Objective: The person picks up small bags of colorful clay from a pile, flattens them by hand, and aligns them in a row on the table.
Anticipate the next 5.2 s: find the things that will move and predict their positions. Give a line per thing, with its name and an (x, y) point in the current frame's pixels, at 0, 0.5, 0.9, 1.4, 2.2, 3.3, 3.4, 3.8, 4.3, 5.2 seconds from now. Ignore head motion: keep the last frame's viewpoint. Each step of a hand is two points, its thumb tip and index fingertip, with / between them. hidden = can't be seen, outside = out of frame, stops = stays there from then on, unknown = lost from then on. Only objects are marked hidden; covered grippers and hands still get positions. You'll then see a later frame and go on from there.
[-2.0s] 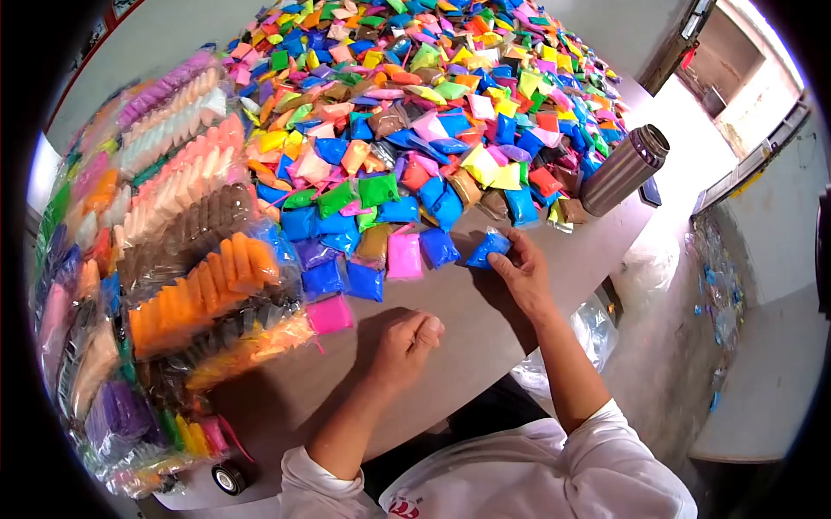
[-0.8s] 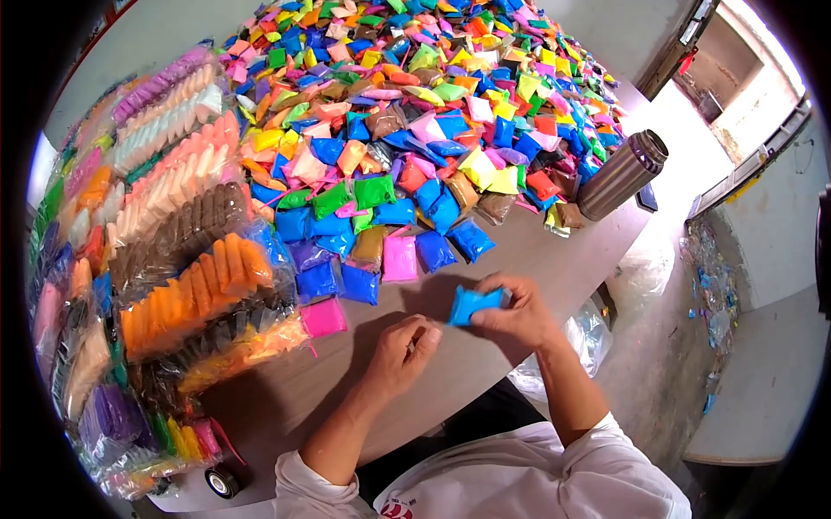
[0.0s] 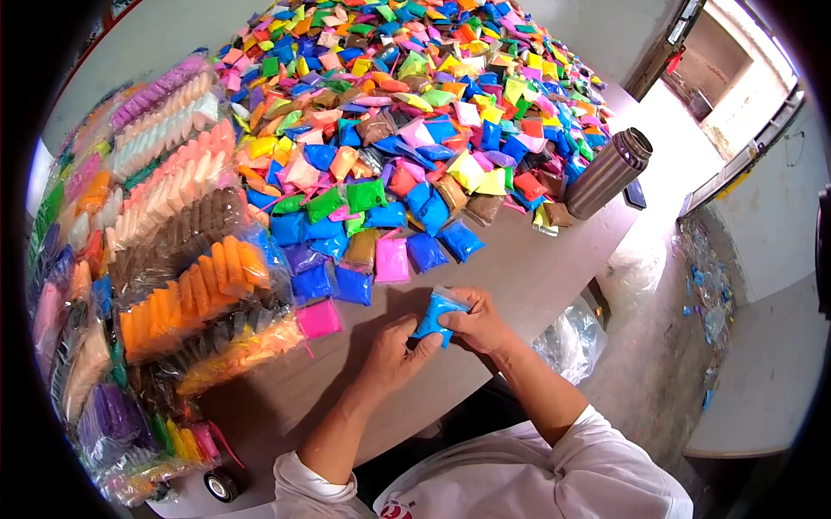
light blue clay bag: (440, 317) (435, 308) (437, 312) (434, 312) (428, 309) (428, 309) (428, 310) (429, 310) (431, 309) (452, 299)

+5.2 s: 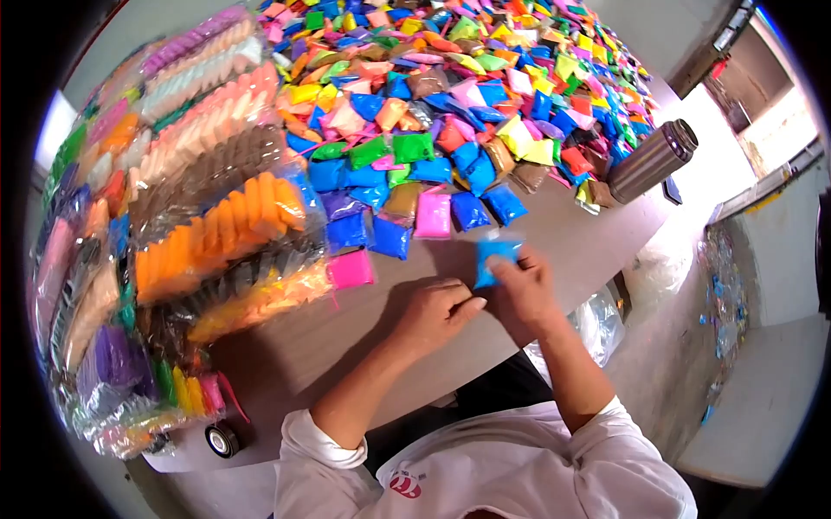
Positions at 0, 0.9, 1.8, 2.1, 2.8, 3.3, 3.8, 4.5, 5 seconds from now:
light blue clay bag: (496, 259) (365, 318) stops
light blue clay bag: (369, 195) (369, 195) (366, 196) (366, 190) (488, 289) (496, 301) (504, 307) (397, 303) (389, 306)
left hand: (478, 304)/(466, 301) (502, 354)/(503, 328) (503, 346)/(495, 343) (505, 342)/(489, 346) (497, 316)/(488, 327) (502, 332)/(491, 327) (502, 332)/(495, 330) (502, 353)/(504, 343) (505, 350)/(506, 339)
right hand: (488, 262)/(482, 256) (372, 327)/(369, 292) (380, 214)/(386, 208) (380, 194)/(389, 190) (507, 271)/(505, 273) (497, 311)/(489, 301) (507, 302)/(499, 305) (400, 313)/(406, 279) (401, 305)/(387, 284)

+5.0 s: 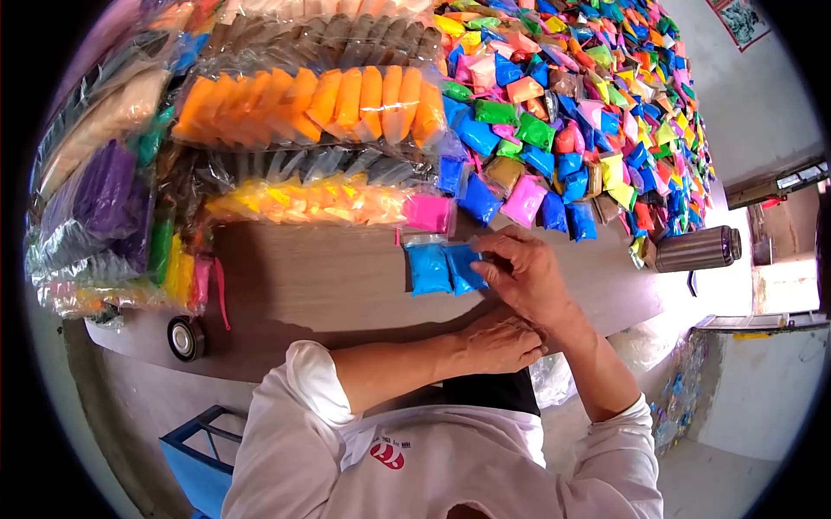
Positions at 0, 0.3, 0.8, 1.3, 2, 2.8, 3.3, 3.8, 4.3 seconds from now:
light blue clay bag: (427, 266) (418, 268) (344, 289) stops
light blue clay bag: (465, 266) (448, 264) (363, 280) (387, 287) stops
light blue clay bag: (575, 184) (575, 184) (575, 184) (575, 184) (596, 222) (561, 297) (561, 307) (550, 311) (543, 314)
left hand: (537, 352)/(539, 342) (536, 352)/(542, 334) (518, 350)/(511, 348) (544, 353)/(537, 344) (554, 315)/(539, 325) (561, 324)/(539, 325) (559, 326)/(549, 315) (562, 315)/(543, 313) (561, 324)/(547, 317)
right hand: (479, 271)/(476, 244) (446, 294)/(431, 252) (374, 294)/(358, 271) (554, 204)/(552, 176) (607, 249)/(610, 228) (566, 304)/(562, 298) (576, 315)/(571, 313) (587, 319)/(569, 331) (567, 332)/(563, 336)

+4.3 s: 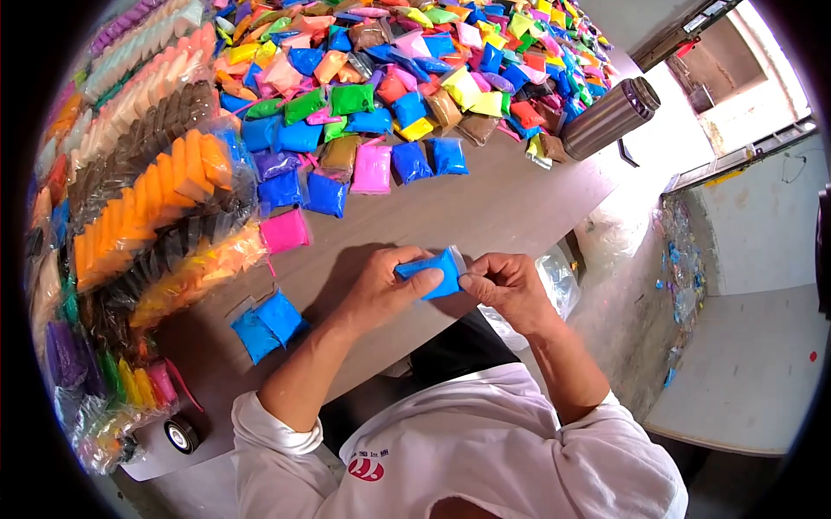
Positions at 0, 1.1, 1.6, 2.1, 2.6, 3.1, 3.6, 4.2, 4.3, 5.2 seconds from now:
light blue clay bag: (431, 274) (424, 266) (424, 266) (422, 263) stops
left hand: (442, 279)/(435, 275) (440, 270)/(433, 271) (436, 262)/(433, 271) (430, 254)/(430, 263) (437, 259)/(433, 272) (435, 260)/(427, 267) (439, 263)/(429, 264) (438, 262)/(430, 265) (437, 260)/(430, 266) (433, 256)/(425, 255)
right hand: (462, 282)/(464, 286) (448, 278)/(451, 281) (456, 262)/(441, 266) (456, 263)/(444, 270) (451, 274)/(456, 267) (445, 282)/(454, 271) (445, 282)/(454, 280) (451, 279)/(458, 266) (453, 280)/(459, 265) (464, 267)/(455, 267)

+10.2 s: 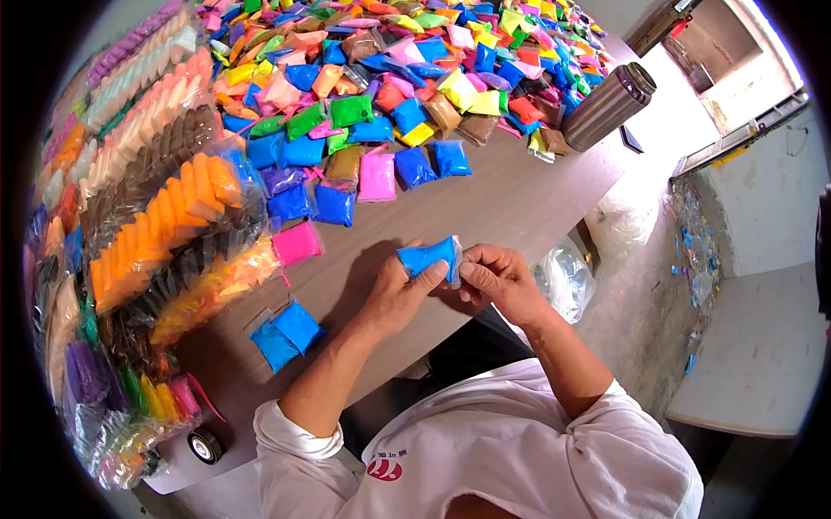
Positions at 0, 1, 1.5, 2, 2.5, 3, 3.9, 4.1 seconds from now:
right hand: (464, 265)/(460, 278) (464, 273)/(465, 281) (457, 273)/(454, 277) (456, 269)/(458, 281) (461, 271)/(457, 282) (451, 273)/(450, 271) (457, 270)/(456, 261) (446, 275)/(453, 263)

